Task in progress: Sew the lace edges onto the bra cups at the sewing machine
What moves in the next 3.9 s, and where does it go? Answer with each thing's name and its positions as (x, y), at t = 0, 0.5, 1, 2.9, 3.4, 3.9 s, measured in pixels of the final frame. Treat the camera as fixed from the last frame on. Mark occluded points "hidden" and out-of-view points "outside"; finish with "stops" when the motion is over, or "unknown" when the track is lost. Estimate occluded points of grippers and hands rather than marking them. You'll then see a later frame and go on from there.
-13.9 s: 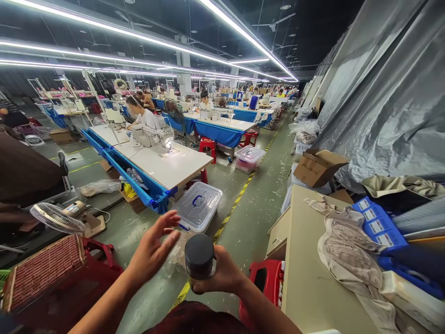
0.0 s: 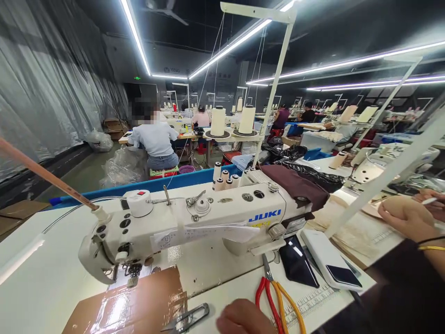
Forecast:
black thread snips: (186, 319) (191, 306) (196, 293) (190, 330) stops

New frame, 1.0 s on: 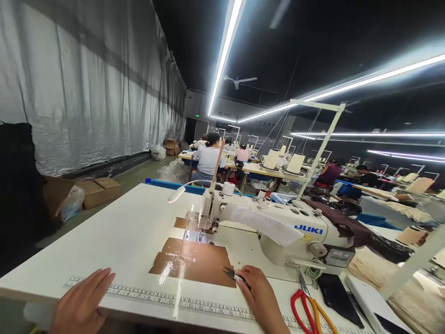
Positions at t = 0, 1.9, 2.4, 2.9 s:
black thread snips: (236, 276) (246, 275) stops
thin-framed eyeglasses: hidden hidden (172, 265) (122, 233)

